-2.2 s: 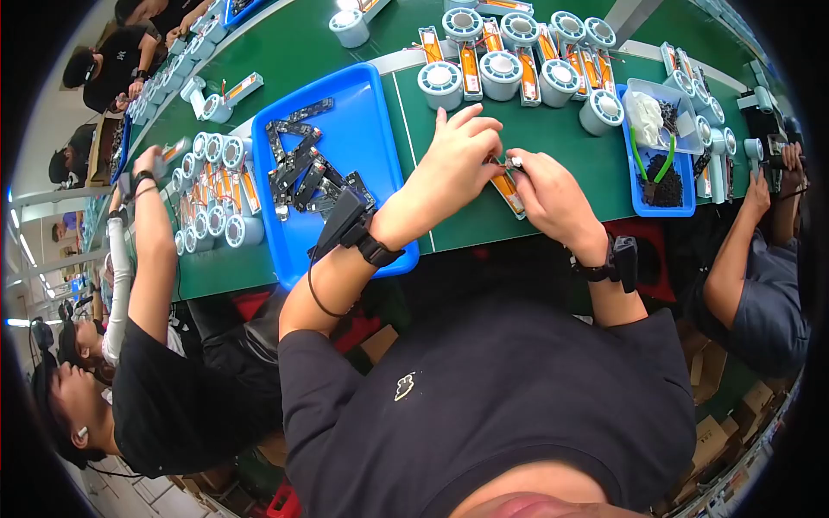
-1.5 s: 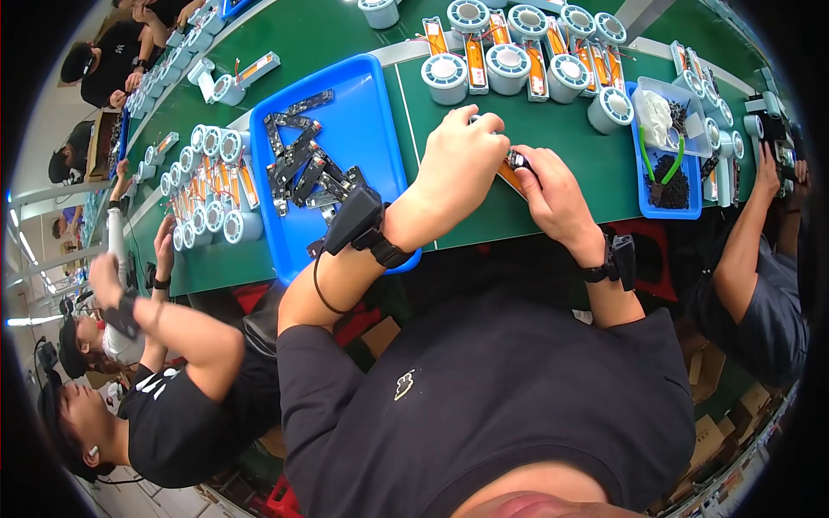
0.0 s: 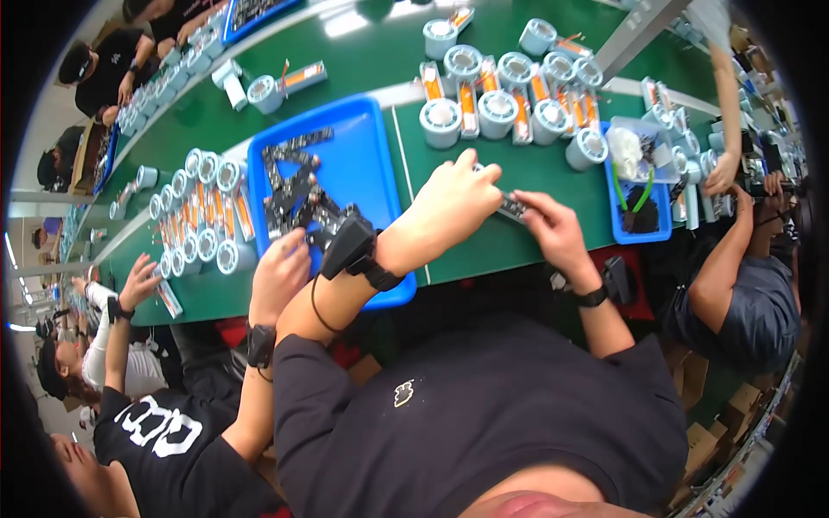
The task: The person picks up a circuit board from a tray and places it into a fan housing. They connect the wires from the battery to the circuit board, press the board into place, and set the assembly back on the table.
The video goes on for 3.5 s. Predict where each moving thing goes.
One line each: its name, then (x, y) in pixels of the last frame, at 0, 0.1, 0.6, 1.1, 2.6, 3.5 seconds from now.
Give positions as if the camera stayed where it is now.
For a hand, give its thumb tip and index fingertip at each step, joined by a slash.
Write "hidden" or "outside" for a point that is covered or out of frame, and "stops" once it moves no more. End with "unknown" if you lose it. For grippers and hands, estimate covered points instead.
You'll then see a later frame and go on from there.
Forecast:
light blue fan housing with orange battery: (495, 194) (512, 186) (412, 18) (407, 30) stops
light blue fan housing with orange battery: (281, 87) (281, 87) (281, 87) (312, 66) (353, 145) (481, 231)
light blue fan housing with orange battery: (446, 31) (446, 31) (446, 31) (446, 31) (527, 30) (505, 204)
narrow black circuit board: (510, 207) (534, 200) (429, 11) stops
left hand: (475, 210)/(480, 207) (475, 181)/(480, 180) (406, 40)/(403, 33) (329, 84)/(324, 66) (432, 111)/(402, 113) (498, 265)/(473, 204)
right hand: (525, 216)/(516, 196) (542, 216)/(539, 193) (540, 38)/(531, 19) (557, 48)/(544, 19) (527, 38)/(535, 16) (499, 289)/(470, 250)

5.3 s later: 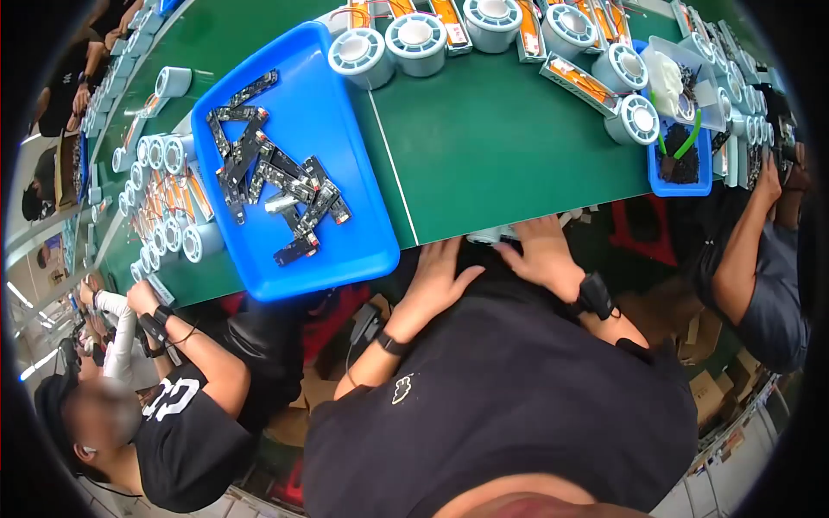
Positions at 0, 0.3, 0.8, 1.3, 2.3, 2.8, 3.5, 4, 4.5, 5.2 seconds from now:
light blue fan housing with orange battery: (492, 234) (509, 240) (535, 173) (517, 135) stops
narrow black circuit board: hidden hidden hidden (329, 202) (474, 179) (494, 166) (492, 163) (495, 164) (501, 161) (465, 145)
left hand: (481, 277)/(478, 244) (507, 252)/(499, 211) (361, 274)/(348, 242) (312, 206)/(291, 188) (496, 184)/(493, 156) (498, 164)/(503, 142) (499, 177)/(492, 156) (501, 175)/(497, 153) (507, 174)/(505, 160) (480, 159)/(479, 127)
right hand: (509, 257)/(504, 229) (521, 249)/(514, 225) (537, 192)/(543, 192) (541, 129)/(540, 131) (543, 159)/(525, 143) (517, 153)/(508, 142) (508, 162)/(510, 151) (515, 160)/(516, 152) (516, 153)/(525, 141) (549, 124)/(551, 96)

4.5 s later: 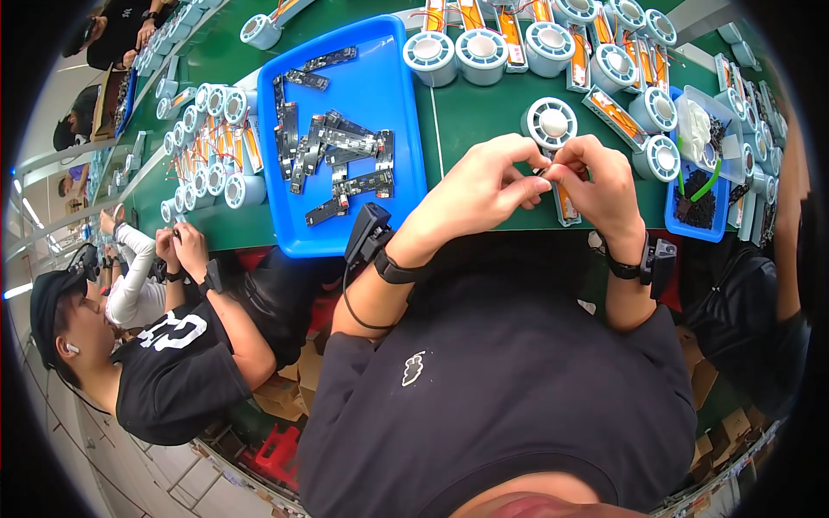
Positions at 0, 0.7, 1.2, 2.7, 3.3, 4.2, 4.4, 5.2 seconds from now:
narrow black circuit board: (536, 170) (507, 148) (525, 147) (518, 146) (534, 166) (520, 136) (515, 137) (512, 131)
left hand: (540, 182)/(540, 169) (518, 164)/(523, 134) (530, 164)/(542, 132) (523, 156)/(533, 124) (530, 173)/(552, 149) (539, 187)/(544, 168) (541, 185)/(546, 167) (545, 179)/(550, 157)
right hand: (551, 165)/(561, 156) (586, 144)/(591, 120) (558, 142)/(558, 129) (595, 176)/(581, 151) (558, 167)/(551, 154) (552, 175)/(549, 170) (552, 183)/(545, 172) (594, 177)/(580, 165)

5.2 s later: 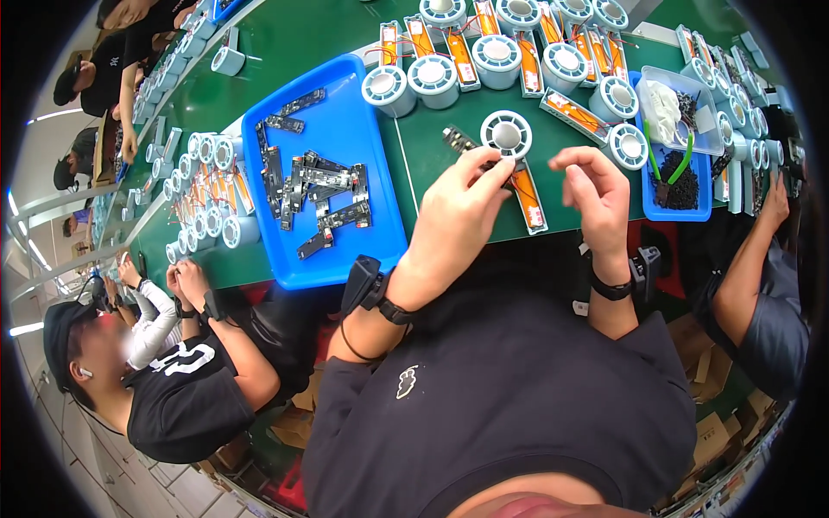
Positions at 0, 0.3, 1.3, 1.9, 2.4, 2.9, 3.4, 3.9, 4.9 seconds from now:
light blue fan housing with orange battery: (516, 163) (516, 165) (518, 155) (517, 159) (523, 158) (528, 166) (530, 164) (526, 158) outside
narrow black circuit board: (471, 149) (548, 185) (554, 176) (554, 177) (550, 171) (546, 184) (547, 184) (545, 184) outside
left hand: (511, 189)/(512, 167) (534, 192)/(523, 173) (519, 166)/(520, 160) (508, 178)/(509, 160) (511, 173)/(513, 168) (513, 176)/(506, 171) (511, 172)/(508, 168) (511, 173)/(516, 171) (354, 3)/(358, 1)
right hand: (561, 179)/(545, 169) (533, 199)/(533, 196) (547, 181)/(551, 164) (546, 187)/(550, 166) (533, 184)/(542, 157) (537, 199)/(540, 170) (555, 198)/(546, 171) (557, 188)/(548, 166) (579, 177)/(552, 185)

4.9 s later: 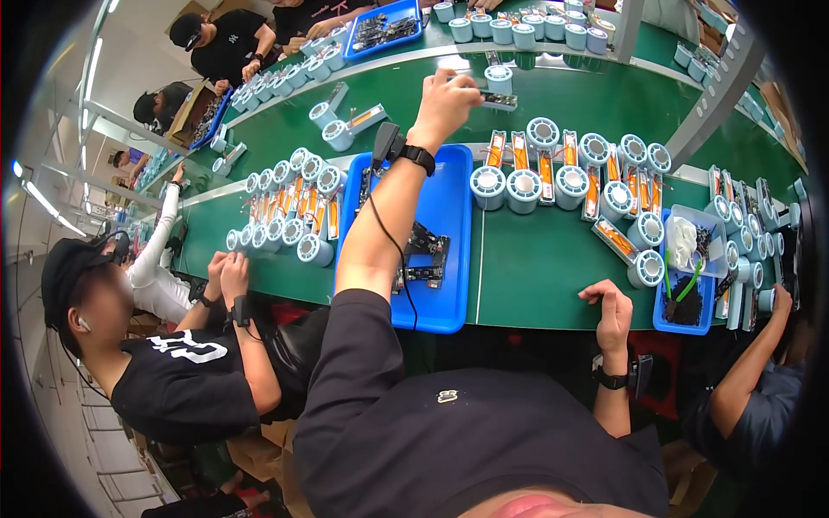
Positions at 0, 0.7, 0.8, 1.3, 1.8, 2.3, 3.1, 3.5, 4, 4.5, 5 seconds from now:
light blue fan housing with orange battery: (351, 128) (361, 114) (391, 93) (548, 252) (543, 249) (543, 249) (543, 249) (543, 249) (549, 266) stops
narrow black circuit board: (496, 100) (585, 122) stops
narrow black circuit board: hidden hidden hidden hidden hidden (388, 257) (508, 262) (538, 263) (516, 267) (540, 267) (537, 267)
left hand: (477, 102)/(481, 102) (372, 122)/(363, 108) (394, 112)/(387, 96) (525, 267)/(552, 261) (392, 262)/(391, 240) (394, 259)/(392, 247) (522, 262)/(513, 219) (546, 264)/(542, 253) (533, 267)/(521, 256) (536, 267)/(537, 258) (536, 270)/(542, 258)
right hand: (610, 288)/(587, 294) (591, 287)/(579, 294) (590, 289)/(579, 296) (584, 288)/(575, 293) (582, 288)/(574, 295) (585, 286)/(581, 284) (559, 268)/(559, 264) (558, 249)/(561, 248) (554, 266)/(556, 264) (553, 270)/(556, 267) (547, 265)/(550, 261)

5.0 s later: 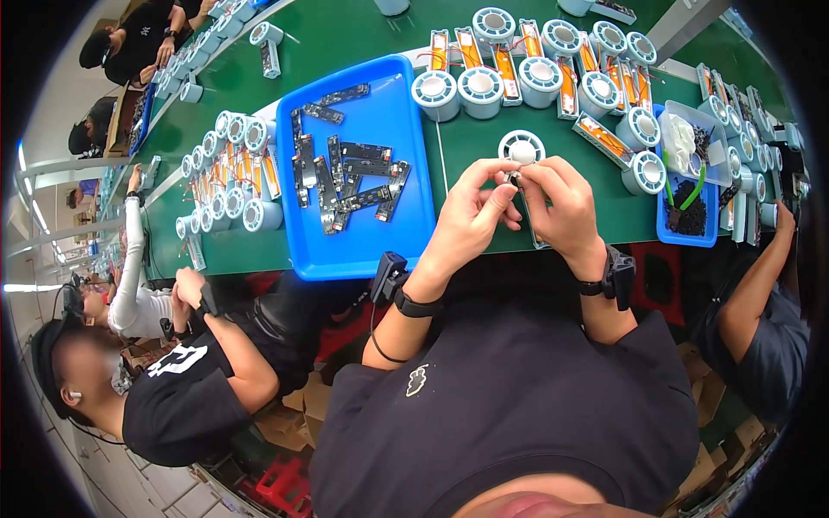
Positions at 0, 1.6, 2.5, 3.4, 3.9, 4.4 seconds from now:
narrow black circuit board: (512, 180) (484, 180) (501, 187) (511, 189) (483, 175) (490, 186)
left hand: (511, 184)/(515, 167) (498, 189)/(495, 164) (510, 199)/(511, 170) (518, 196)/(515, 174) (500, 179)/(494, 155) (495, 190)/(496, 162)
right hand: (523, 176)/(525, 172) (553, 201)/(561, 193) (526, 181)/(519, 171) (526, 191)/(521, 184) (521, 186)/(521, 177) (533, 191)/(533, 183)

